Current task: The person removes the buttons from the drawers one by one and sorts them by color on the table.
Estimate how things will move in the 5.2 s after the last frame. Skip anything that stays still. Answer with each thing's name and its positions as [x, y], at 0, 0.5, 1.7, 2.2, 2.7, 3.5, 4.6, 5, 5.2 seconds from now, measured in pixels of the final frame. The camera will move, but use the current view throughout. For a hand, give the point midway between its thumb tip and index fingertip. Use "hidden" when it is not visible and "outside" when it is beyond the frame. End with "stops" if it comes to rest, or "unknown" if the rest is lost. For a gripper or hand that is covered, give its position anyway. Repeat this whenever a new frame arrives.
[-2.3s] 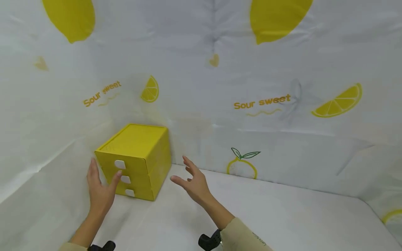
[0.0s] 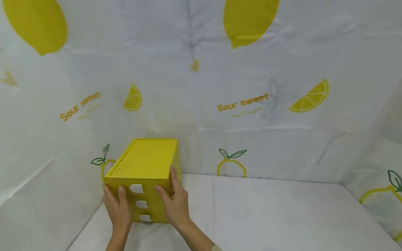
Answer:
yellow three-drawer cabinet: [144, 178] [165, 180] [188, 182] [209, 181] [237, 180] [250, 178] [252, 174] stops
yellow drawer with white handle: [137, 188] [161, 189] [185, 191] [209, 191] [239, 189] [253, 185] stops
yellow drawer with white handle: [142, 204] [165, 205] [187, 208] [209, 207] [237, 206] [250, 202] stops
left hand: [114, 184] [140, 183] [169, 186] [191, 184] [216, 178] [229, 175] [248, 185] [257, 185] [258, 184]
right hand: [168, 175] [193, 176] [218, 180] [240, 181] [267, 182] [283, 178] [287, 160] stops

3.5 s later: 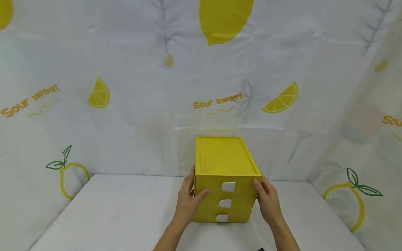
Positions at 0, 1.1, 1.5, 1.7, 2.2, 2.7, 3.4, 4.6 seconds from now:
yellow drawer with white handle: [228, 186] [228, 184] [228, 184] [228, 184] [229, 189] [232, 197] [234, 205] [235, 206]
pink button with white base: hidden hidden hidden hidden hidden [244, 190] [248, 203] [248, 203]
green button with white base: hidden hidden hidden hidden hidden [211, 188] [212, 201] [212, 203]
left hand: [205, 176] [222, 187] [232, 185] [233, 185] [234, 193] [236, 208] [238, 225] [257, 197]
right hand: [257, 177] [261, 160] stops

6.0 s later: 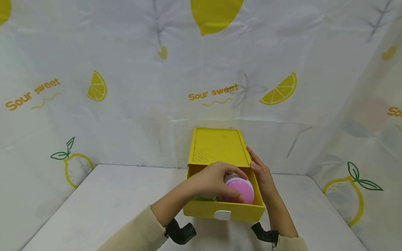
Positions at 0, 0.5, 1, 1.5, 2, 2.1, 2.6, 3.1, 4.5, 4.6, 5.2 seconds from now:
pink button with white base: [239, 190] [218, 175] [170, 162] [157, 162] [160, 172] [160, 174] [165, 184] [165, 186] [170, 175] stops
left hand: [249, 190] [233, 171] [181, 158] [162, 158] [166, 166] [166, 169] [170, 178] [170, 180] [178, 175] [178, 174] [179, 167]

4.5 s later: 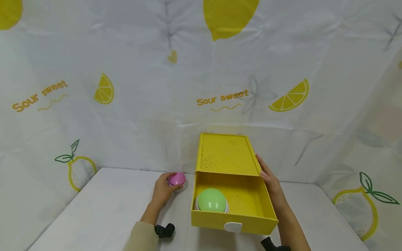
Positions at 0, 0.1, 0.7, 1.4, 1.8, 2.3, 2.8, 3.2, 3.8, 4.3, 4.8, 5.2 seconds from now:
green button with white base: [212, 202] [212, 202] [212, 202] [212, 202] [212, 202] [213, 200] [214, 200] [224, 202] [224, 201] [227, 199] [226, 194] [209, 183]
left hand: [183, 180] [183, 179] [185, 173] [209, 181] [228, 189] [232, 192] [233, 196] [239, 197] [238, 202] [240, 200] [239, 190] [218, 175]

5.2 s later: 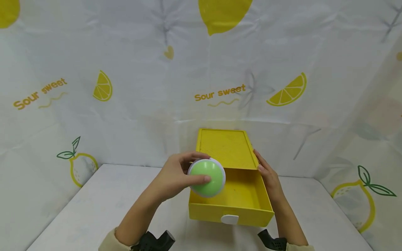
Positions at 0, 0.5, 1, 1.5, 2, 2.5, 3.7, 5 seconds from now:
green button with white base: [207, 177] [173, 172] [166, 179] [172, 189] [173, 196] [173, 196] [175, 193] [175, 193]
left hand: [214, 169] [177, 165] [170, 171] [176, 183] [177, 188] [179, 198] [181, 182] [231, 222]

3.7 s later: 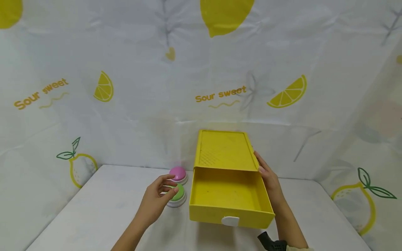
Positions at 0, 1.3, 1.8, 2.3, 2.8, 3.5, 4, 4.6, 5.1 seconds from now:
yellow drawer with white handle: [231, 199] [231, 199] [231, 194] [228, 185] [227, 179] stops
yellow drawer with white handle: hidden hidden hidden [225, 197] [225, 197] [225, 197] [225, 196] [225, 200] [226, 207]
left hand: [181, 183] [231, 223] [232, 212] [229, 192] [228, 180] [225, 193] [227, 197] [227, 204] [227, 216]
right hand: [263, 160] [263, 160] [263, 159] [262, 161] [256, 168] stops

